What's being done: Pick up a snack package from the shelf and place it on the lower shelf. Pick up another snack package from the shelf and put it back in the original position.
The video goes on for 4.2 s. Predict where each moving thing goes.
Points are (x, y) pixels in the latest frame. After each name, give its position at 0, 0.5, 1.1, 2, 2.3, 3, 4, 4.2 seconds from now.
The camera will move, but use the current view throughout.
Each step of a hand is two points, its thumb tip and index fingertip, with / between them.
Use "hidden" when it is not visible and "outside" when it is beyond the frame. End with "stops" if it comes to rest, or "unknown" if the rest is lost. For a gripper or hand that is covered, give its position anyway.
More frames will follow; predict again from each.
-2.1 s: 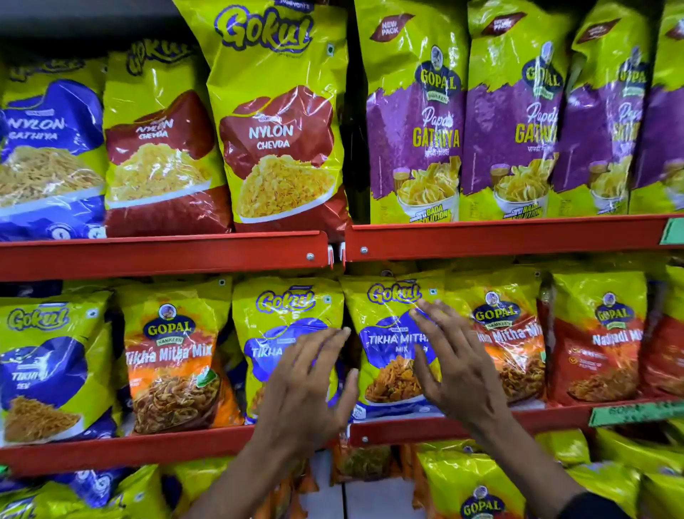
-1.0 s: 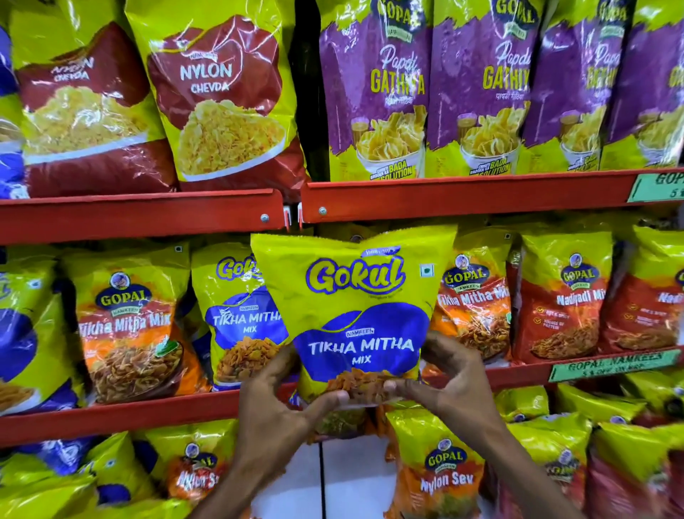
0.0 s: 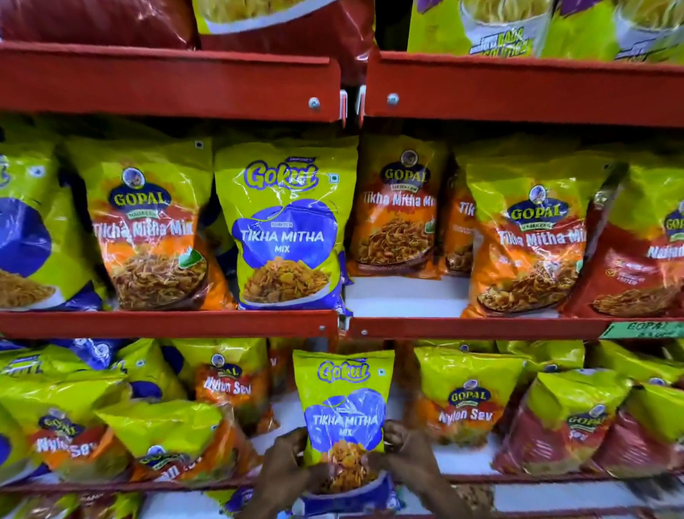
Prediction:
yellow and blue Gokul Tikha Mitha Mix packet: (344, 428) (340, 406) (338, 391) stops
yellow and orange Gopal Tikha Mitha Mix packet: (150, 227) (150, 227) (150, 227) (145, 228) (112, 212) (343, 242) (414, 236) (413, 235)
left hand: (334, 479)/(325, 443) (330, 427)/(327, 406) (213, 332)/(191, 275) (128, 293)/(116, 259) (101, 304)/(73, 252) (312, 339)/(287, 277) (409, 275)/(384, 258) (411, 275)/(380, 255)
right hand: (361, 480)/(370, 443) (354, 422)/(353, 405) (281, 322)/(281, 265) (151, 287)/(188, 241) (142, 296)/(170, 235) (368, 319)/(378, 271) (432, 263)/(436, 255) (434, 263)/(434, 247)

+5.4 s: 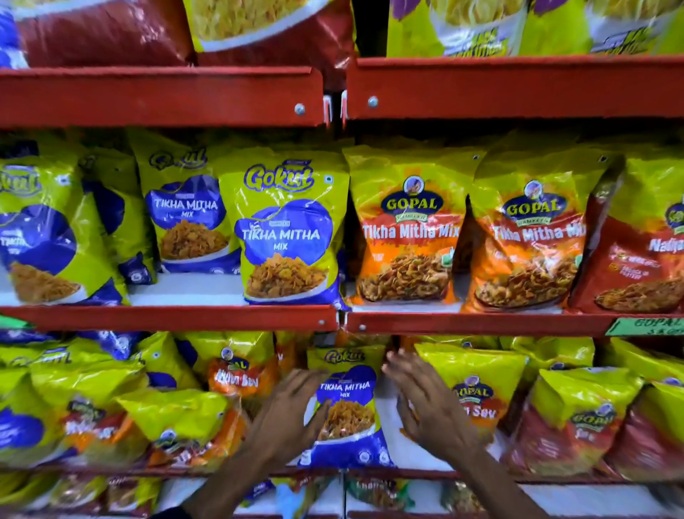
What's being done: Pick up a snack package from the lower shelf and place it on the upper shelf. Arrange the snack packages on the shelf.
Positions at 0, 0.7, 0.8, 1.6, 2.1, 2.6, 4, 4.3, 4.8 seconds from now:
yellow and blue Gokul Tikha Mitha Mix packet: (346, 402) (344, 400) (345, 404) (296, 266) (189, 267) (170, 225) (150, 231) (162, 230) (162, 230)
left hand: (333, 400)/(331, 373) (334, 442)/(319, 414) (332, 450)/(315, 414) (257, 334)/(242, 289) (148, 328)/(138, 291) (140, 262)/(132, 237) (113, 236)/(92, 200) (139, 250)/(133, 214) (263, 277)/(262, 232)
right hand: (398, 392)/(384, 367) (354, 443)/(364, 417) (363, 456)/(367, 419) (314, 335)/(328, 287) (197, 325)/(202, 296) (169, 259)/(195, 232) (170, 239)/(168, 198) (179, 260)/(177, 217) (337, 280)/(347, 237)

